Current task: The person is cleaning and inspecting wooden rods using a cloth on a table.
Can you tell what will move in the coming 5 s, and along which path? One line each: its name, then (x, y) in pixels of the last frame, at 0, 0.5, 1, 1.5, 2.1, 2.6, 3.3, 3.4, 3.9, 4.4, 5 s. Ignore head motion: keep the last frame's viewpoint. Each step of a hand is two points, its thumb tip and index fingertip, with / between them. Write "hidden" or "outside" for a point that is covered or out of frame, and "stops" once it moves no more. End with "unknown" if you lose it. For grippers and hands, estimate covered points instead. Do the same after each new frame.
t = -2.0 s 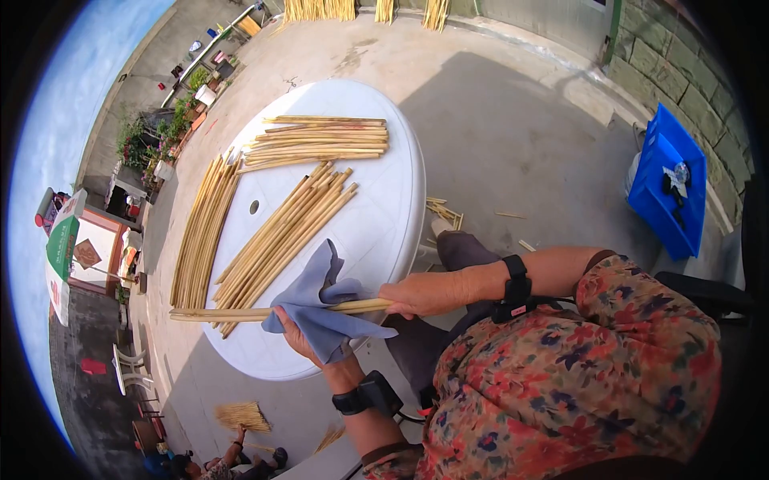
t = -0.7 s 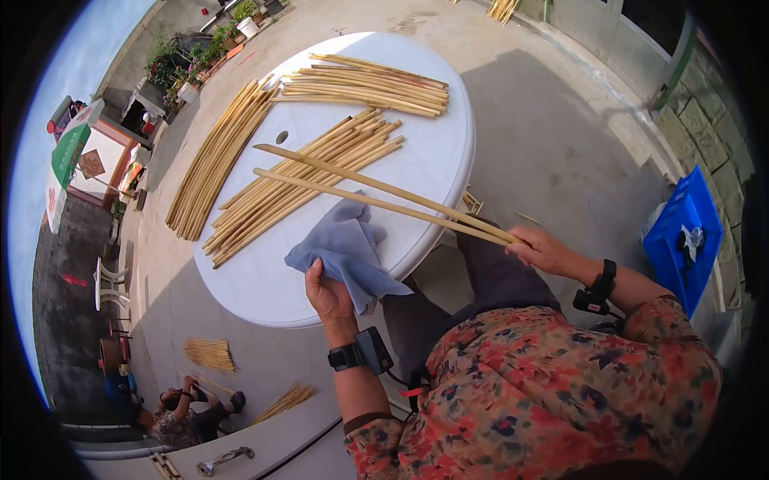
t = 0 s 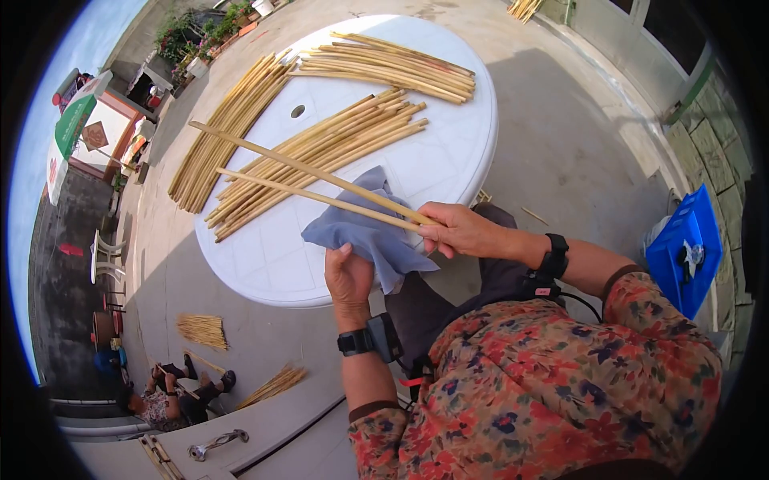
blue cloth: (369, 232) (385, 224) (371, 221) (342, 214) (374, 221) (383, 210) (327, 212) (345, 206) (398, 200) (398, 200) (405, 198)
pair of wooden rods: (324, 188) (317, 193) (341, 216) (455, 250) (346, 183) (324, 210) (506, 141) (505, 122) (387, 222) (404, 227) (364, 201)
left hand: (349, 245)/(344, 211) (364, 216)/(367, 206) (327, 204)/(350, 203) (291, 204)/(309, 194) (330, 213)/(347, 196) (333, 198)/(359, 183) (294, 192)/(306, 183) (351, 188)/(344, 185) (375, 226)/(365, 192) (354, 299)/(344, 292) (381, 243)/(387, 241)
right hand: (421, 226)/(414, 228) (408, 236)/(413, 243) (458, 252)/(459, 243) (575, 277)/(574, 270) (466, 225)/(468, 249) (436, 238)/(443, 265) (588, 230)/(578, 252) (570, 220)/(561, 236) (492, 218)/(487, 203) (480, 139)/(470, 114) (432, 182)/(433, 167)

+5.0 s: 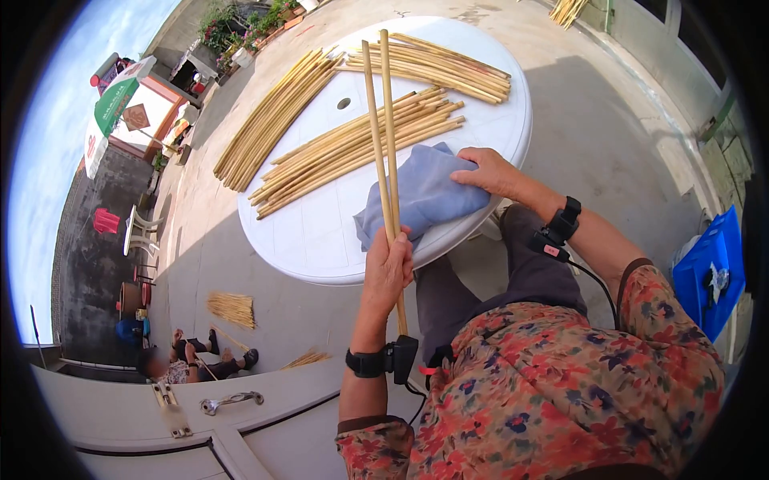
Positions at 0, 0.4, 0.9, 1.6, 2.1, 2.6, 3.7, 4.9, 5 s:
blue cloth: (427, 192) (447, 194) (404, 214) (459, 134) (522, 107) (460, 204) (462, 195) (520, 109) (530, 101)
pair of wooden rods: (388, 192) (419, 172) (437, 180) (460, 190) (382, 221) (441, 173) (482, 168) (481, 182) (480, 187)
left hand: (401, 231)/(407, 231) (432, 198)/(437, 205) (437, 213)/(436, 203) (443, 268)/(430, 269) (398, 292)/(405, 285) (449, 208)/(452, 206) (459, 257)/(464, 254) (422, 300)/(420, 295) (413, 310)/(415, 308)
right hand: (454, 179)/(459, 165) (471, 167)/(447, 177) (426, 190)/(420, 184) (486, 80)/(473, 80) (544, 70)/(521, 67) (453, 188)/(439, 184) (485, 153)/(472, 151) (540, 65)/(529, 66) (555, 55)/(544, 56)

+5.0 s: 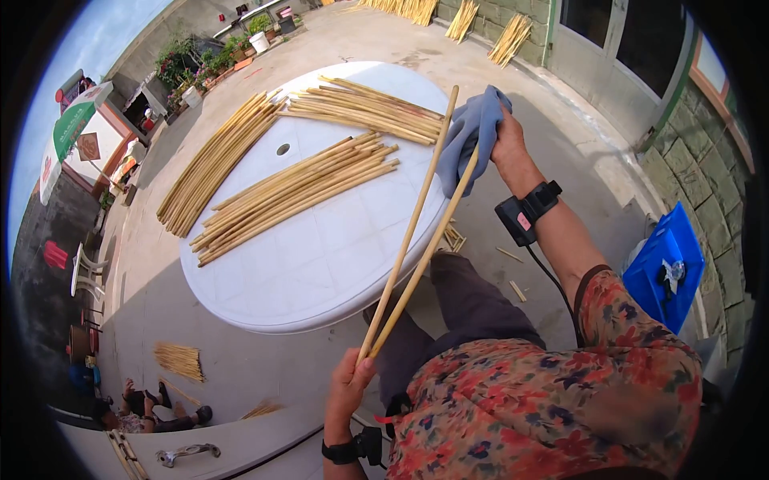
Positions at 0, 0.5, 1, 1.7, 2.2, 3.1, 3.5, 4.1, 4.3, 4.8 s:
blue cloth: (472, 139) (408, 200) (406, 181) (392, 153) (364, 236) (364, 236) (364, 236) (359, 237) (355, 242) (358, 249)
pair of wooden rods: (425, 228) (349, 174) (426, 206) (249, 220) (333, 177) (357, 74) (368, 89) hidden hidden hidden
left hand: (369, 356)/(371, 354) (338, 275)/(362, 284) (387, 297)/(402, 314) (290, 345)/(311, 341) (328, 285)/(336, 287) (358, 282)/(345, 261) (348, 283)/(338, 269) (340, 281)/(326, 271) (329, 280)/(320, 269) (323, 280)/(317, 272)
right hand: (497, 92)/(486, 95) (422, 163)/(401, 170) (432, 140)/(414, 142) (387, 122)/(380, 122) (366, 211)/(348, 203) (431, 102)/(435, 98) (408, 107)/(408, 104) (360, 176)/(357, 173) (364, 182)/(361, 180) (362, 181)/(357, 180)

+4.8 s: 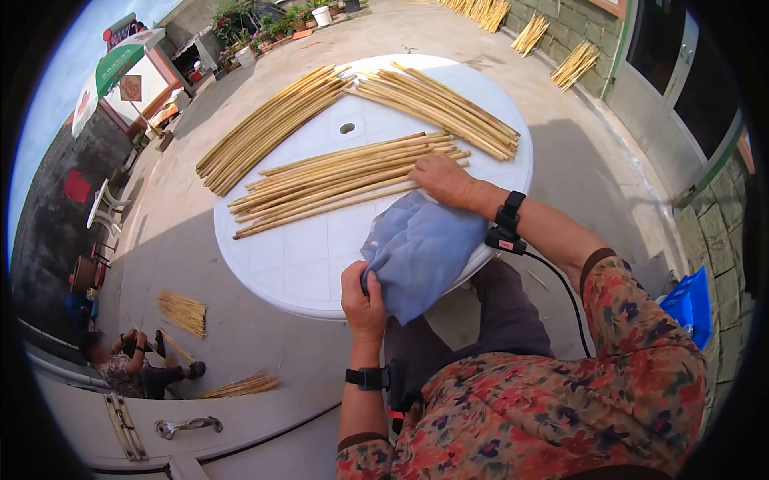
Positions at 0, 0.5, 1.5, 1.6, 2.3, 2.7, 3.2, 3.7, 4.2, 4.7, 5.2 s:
blue cloth: (421, 252) (412, 255) (399, 262) (411, 257) (405, 254) (368, 248) (336, 246) (373, 260) (377, 264) (372, 263) (381, 254)
pair of wooden rods, one red-streaked: (346, 199) (355, 201) (340, 219) (340, 234) (321, 251) (384, 278) (478, 281) (372, 199) (351, 243) (344, 236) (344, 252)
left hand: (370, 272)/(366, 263) (353, 265)/(352, 259) (336, 268)/(343, 251) (351, 262)/(357, 246) (358, 246)/(359, 237) (298, 234)/(314, 229) (275, 239)/(294, 229) (301, 259)/(330, 233) (314, 277)/(341, 253) (333, 297)/(333, 263) (351, 247)/(355, 241)
right hand: (424, 180)/(419, 177) (429, 185)/(427, 180) (442, 258)/(439, 245) (432, 269)/(431, 255) (412, 284)/(414, 274) (483, 304)/(490, 292) (570, 319)/(572, 311) (479, 276)/(474, 271) (410, 278)/(403, 275) (406, 276)/(404, 273) (398, 287)/(400, 285)

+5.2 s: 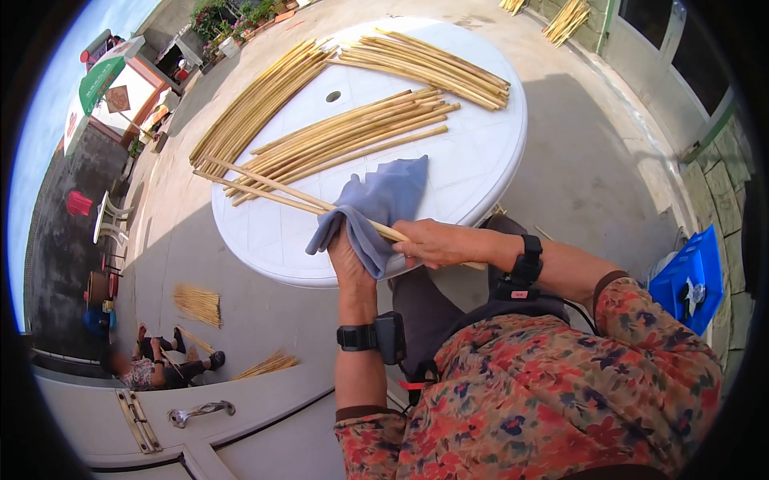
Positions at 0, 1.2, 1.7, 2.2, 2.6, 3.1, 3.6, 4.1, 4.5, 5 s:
blue cloth: (373, 210) (322, 216) (319, 221) (347, 219) (371, 217) (320, 212) (304, 223) (347, 213) (360, 206) (315, 215)
pair of wooden rods, one red-streaked: (336, 214) (406, 239) (446, 151) (322, 226) (335, 233) (428, 274) (444, 152) (339, 225) (364, 229) (481, 236)
left hand: (345, 210)/(349, 203) (294, 220)/(306, 205) (286, 229)/(298, 210) (316, 228)/(332, 212) (332, 222)/(345, 212) (287, 218)/(301, 205) (280, 227)/(291, 208) (316, 213)/(328, 196) (324, 205)/(334, 196) (283, 214)/(297, 202)
right hand: (396, 245)/(399, 244) (532, 283)/(524, 269) (567, 262)/(562, 257) (397, 241)/(397, 262) (410, 253)/(412, 275) (552, 275)/(551, 291) (574, 245)/(565, 255) (430, 246)/(403, 220) (462, 251)/(433, 227) (590, 272)/(582, 256)

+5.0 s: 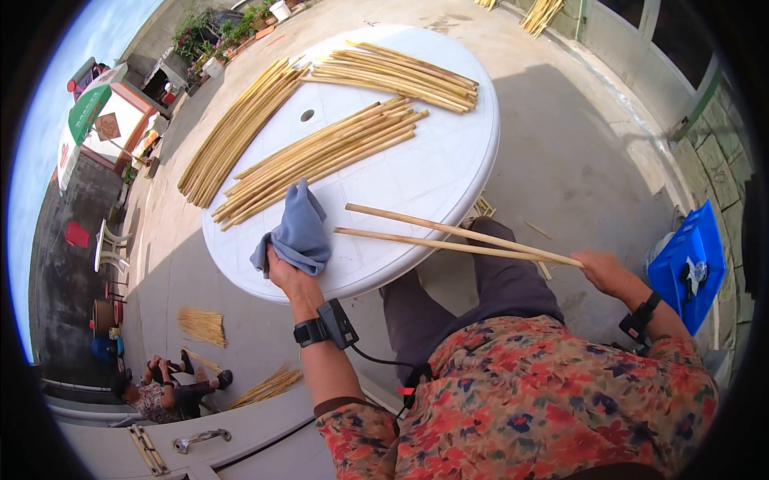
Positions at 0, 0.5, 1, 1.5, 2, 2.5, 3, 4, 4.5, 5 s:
blue cloth: (296, 234) (344, 216) (379, 211) (417, 226) (387, 253) (362, 252) (324, 223) (356, 230) (362, 211) (343, 215)
pair of wooden rods, one red-streaked: (463, 240) (334, 211) (332, 178) (460, 198) (485, 203) (484, 191) (414, 120) (351, 204) (347, 211) (415, 228)
left hand: (265, 237)/(277, 223) (307, 217)/(326, 195) (358, 194)/(352, 179) (423, 238)/(420, 226) (366, 269)/(363, 260) (334, 255)/(335, 238) (282, 236)/(298, 209) (328, 235)/(346, 214) (335, 204)/(344, 199) (314, 207)/(324, 197)
right hand: (578, 267)/(568, 251) (448, 245)/(438, 244) (446, 248)/(439, 238) (499, 168)/(481, 160) (555, 160)/(546, 149) (591, 150)/(585, 137) (492, 183)/(478, 179) (387, 225)/(390, 230) (392, 240)/(398, 232) (523, 269)/(521, 262)

